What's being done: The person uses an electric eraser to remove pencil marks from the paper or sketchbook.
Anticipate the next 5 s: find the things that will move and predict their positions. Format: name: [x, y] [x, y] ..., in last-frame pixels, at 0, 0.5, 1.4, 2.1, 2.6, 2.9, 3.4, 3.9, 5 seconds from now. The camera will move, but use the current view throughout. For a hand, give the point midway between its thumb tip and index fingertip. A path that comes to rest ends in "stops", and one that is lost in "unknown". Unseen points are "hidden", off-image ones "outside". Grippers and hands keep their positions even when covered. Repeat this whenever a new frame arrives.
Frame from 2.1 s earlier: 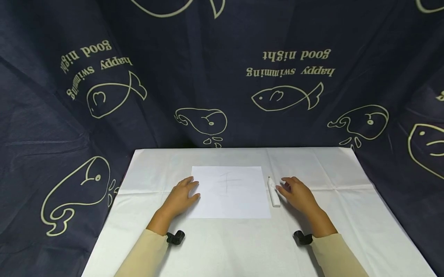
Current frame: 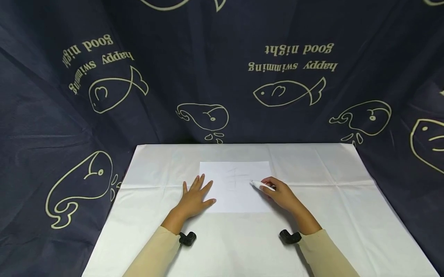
white electric eraser: [263, 186] [256, 192] [250, 194] stops
right hand: [265, 187] [257, 192] [251, 193] stops

